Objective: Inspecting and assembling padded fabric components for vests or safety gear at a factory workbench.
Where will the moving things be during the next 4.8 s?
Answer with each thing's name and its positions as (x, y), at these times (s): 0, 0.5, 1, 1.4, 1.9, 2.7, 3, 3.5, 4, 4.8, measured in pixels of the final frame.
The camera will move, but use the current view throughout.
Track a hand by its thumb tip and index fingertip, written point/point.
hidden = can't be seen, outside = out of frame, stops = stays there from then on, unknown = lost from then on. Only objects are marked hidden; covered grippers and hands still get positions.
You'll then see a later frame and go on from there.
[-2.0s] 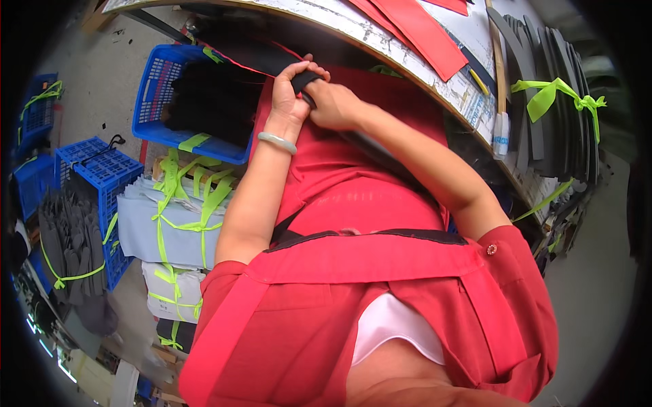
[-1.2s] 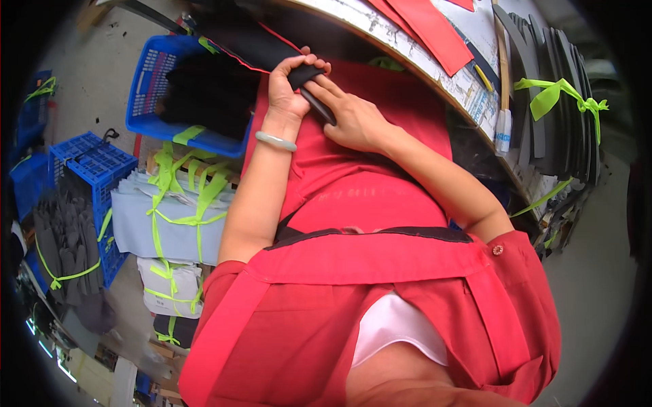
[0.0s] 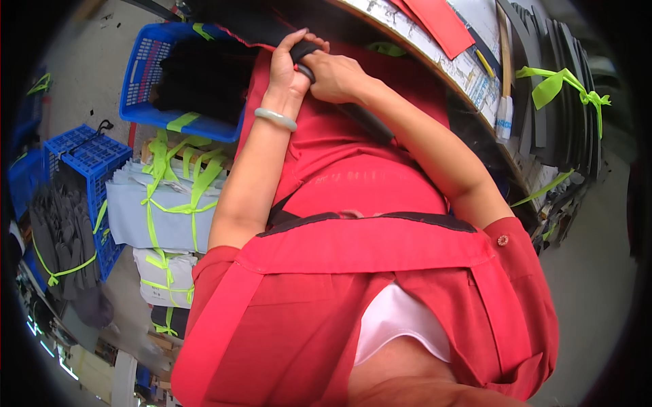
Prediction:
black mesh and red fabric strap sleeve: (267, 26) (274, 24) (274, 29) (278, 29) (288, 29) (298, 36) (288, 33) (289, 38) (300, 45) (301, 15)
gray foam padding strip: (362, 119) (349, 106) (321, 89) (314, 82) (314, 76) (321, 84) (312, 77) (311, 84) (308, 81) hidden
left hand: (304, 32)/(304, 36) (306, 29)/(318, 32) (297, 31)/(311, 32) (301, 30)/(309, 32) (296, 28)/(320, 34) (308, 33)/(327, 35) (312, 34)/(319, 35) (303, 37)/(311, 36) (298, 33)/(315, 31) (328, 78)/(335, 70)
right hand: (317, 85)/(309, 69) (328, 91)/(310, 64) (329, 97)/(310, 70) (324, 88)/(312, 69) (328, 89)/(309, 61) (336, 86)/(312, 62) (324, 72)/(308, 61) (327, 82)/(311, 70) (334, 82)/(315, 71) (290, 43)/(277, 52)

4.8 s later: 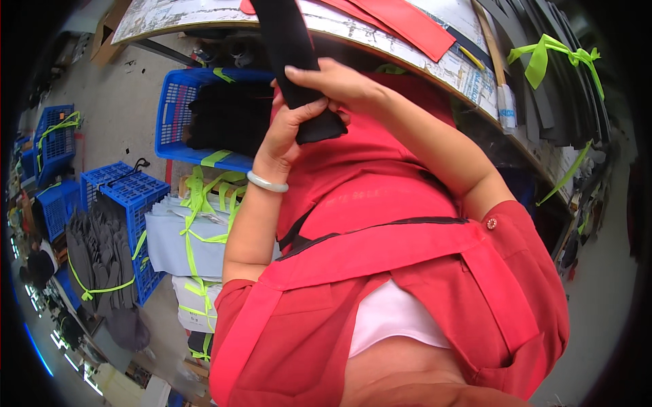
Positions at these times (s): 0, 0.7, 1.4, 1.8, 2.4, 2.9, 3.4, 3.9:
black mesh and red fabric strap sleeve: (290, 51) (357, 24) (236, 69) (239, 65) (241, 86) (228, 94) (250, 71) (270, 80)
left hand: (323, 100)/(330, 92) (355, 155)/(354, 173) (278, 77)/(287, 74) (281, 80)/(289, 75) (278, 84)/(287, 77) (265, 91)/(275, 87) (302, 104)/(308, 99) (285, 106)/(300, 108)
right hand: (285, 75)/(280, 85) outside (306, 95)/(299, 100) (304, 112)/(314, 113) (316, 90)/(322, 85) (370, 53)/(367, 57) (315, 99)/(321, 103) (314, 100)/(327, 106)

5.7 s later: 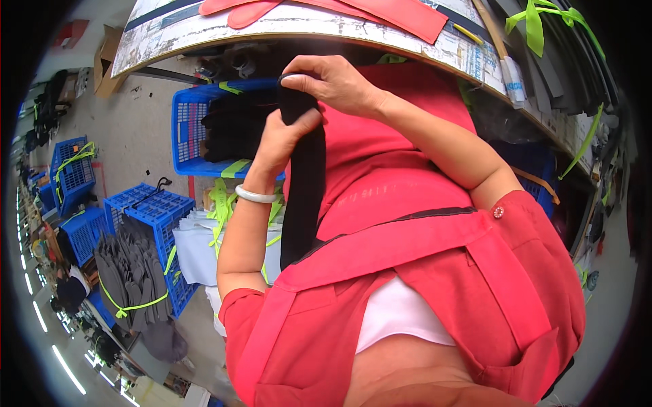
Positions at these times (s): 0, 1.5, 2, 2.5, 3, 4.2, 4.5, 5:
black mesh and red fabric strap sleeve: (306, 173) (308, 184) (310, 187) (320, 177) (290, 161) (229, 111) (246, 88) (235, 104)
left hand: (321, 119)/(317, 113) (317, 127)/(317, 128) (319, 141)/(315, 131) (343, 135)/(335, 128) (299, 125)/(296, 106) (213, 88)/(222, 77) (285, 113)/(292, 114) (297, 116)/(299, 109)
right hand: (285, 84)/(285, 75) (316, 80)/(308, 100) (315, 143)/(303, 113) (316, 98)/(323, 111) (345, 61)/(325, 87) (287, 162)/(292, 156) (305, 139)/(312, 133) (307, 120)/(311, 121)

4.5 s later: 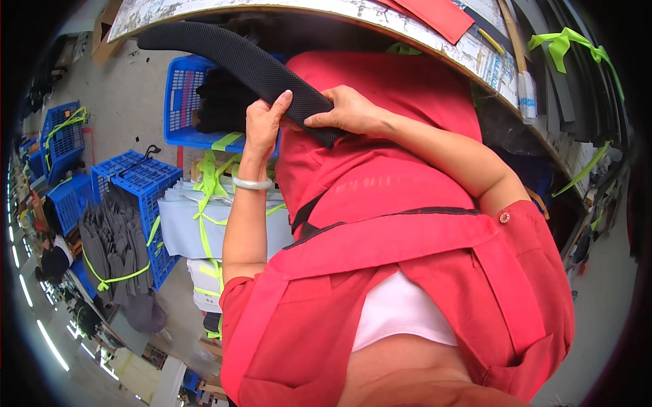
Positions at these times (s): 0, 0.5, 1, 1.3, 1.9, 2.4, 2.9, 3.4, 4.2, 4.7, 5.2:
black mesh and red fabric strap sleeve: (250, 63) (236, 79) (230, 77) (235, 83) (239, 80) (265, 91) (273, 105) (251, 95) (232, 111) hidden hidden
black mesh and red fabric strap sleeve: (438, 15) (438, 15) (438, 15) (438, 15) (438, 15) (438, 15) (438, 15) (438, 15) (438, 15) (438, 15) outside
left hand: (288, 94)/(295, 95) (300, 98)/(304, 91) (264, 80)/(275, 73) (258, 79)/(273, 70) (270, 76)/(283, 68) (180, 111)/(193, 99) (179, 124)/(192, 113) (303, 96)/(300, 86) (281, 122)/(277, 115) (295, 145)/(299, 146) (269, 77)/(268, 69)
right hand: (306, 124)/(314, 118) (310, 104)/(315, 105) (312, 87)/(314, 88) (315, 84)/(311, 78) (327, 77)/(320, 74) (358, 84)/(348, 82) (355, 96)/(346, 90) (342, 95)/(344, 101) (298, 99)/(303, 99) (318, 96)/(316, 95) (445, 13)/(445, 4)

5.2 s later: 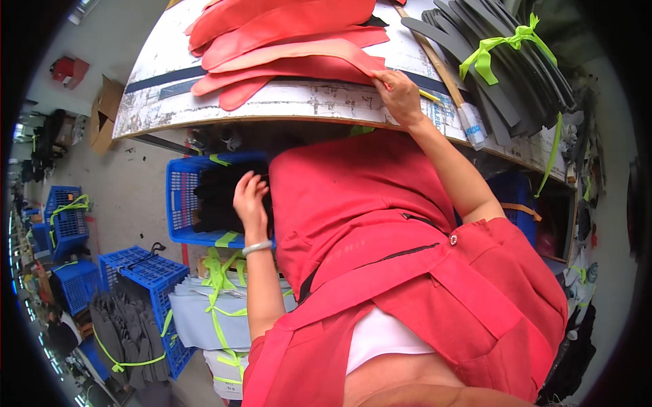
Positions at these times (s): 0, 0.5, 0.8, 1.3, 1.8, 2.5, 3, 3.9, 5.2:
black mesh and red fabric strap sleeve: (301, 51) (369, 93) (376, 145) (378, 146) (367, 125) (296, 106) (277, 126) (358, 162) (334, 157)
gray foam padding strip: (471, 63) (471, 63) (471, 63) (485, 82) (345, 136) (373, 180) (374, 184) (353, 190) (362, 185)
left hand: (253, 179)/(251, 171) (321, 127)/(329, 119) (263, 110)/(267, 101) (265, 110)/(274, 104) (249, 108)/(265, 96) (254, 132)/(277, 121) (261, 142)/(283, 121) (297, 172)/(305, 165) (296, 169)/(302, 178)
right hand: (377, 83)/(375, 75) (370, 150)/(359, 131) (430, 160)/(426, 150) (490, 107)/(503, 100) (410, 183)/(395, 167) (295, 135)/(303, 117) (296, 144)/(308, 122) (298, 185)/(305, 175) (306, 159)/(308, 152)

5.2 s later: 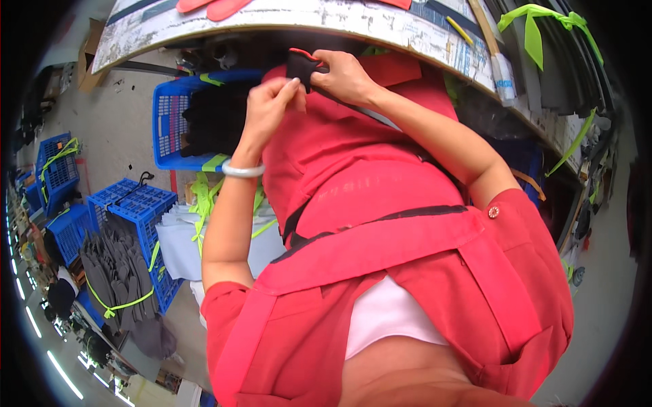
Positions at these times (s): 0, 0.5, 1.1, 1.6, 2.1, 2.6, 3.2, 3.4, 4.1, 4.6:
black mesh and red fabric strap sleeve: (351, 67) (206, 50) (268, 78) (247, 74) (254, 79) (244, 71) stops
gray foam padding strip: (372, 114) (382, 124) (392, 139) (380, 133) (384, 138) (375, 128) (375, 136) (376, 137) (379, 135) (374, 132)
left hand: (298, 85)/(304, 96) (251, 34)/(279, 11) (277, 57)/(291, 53) (280, 55)/(291, 55) (285, 62)/(297, 59) (287, 58)/(300, 55) (283, 64)/(292, 57) stops
right hand: (311, 76)/(314, 69) (271, 39)/outside (327, 114)/(303, 86) (309, 103)/(297, 92) (325, 112)/(310, 98) (311, 98)/(298, 86) (310, 106)/(291, 89) (324, 113)/(308, 96) (326, 112)/(309, 95) (320, 109)/(298, 89)

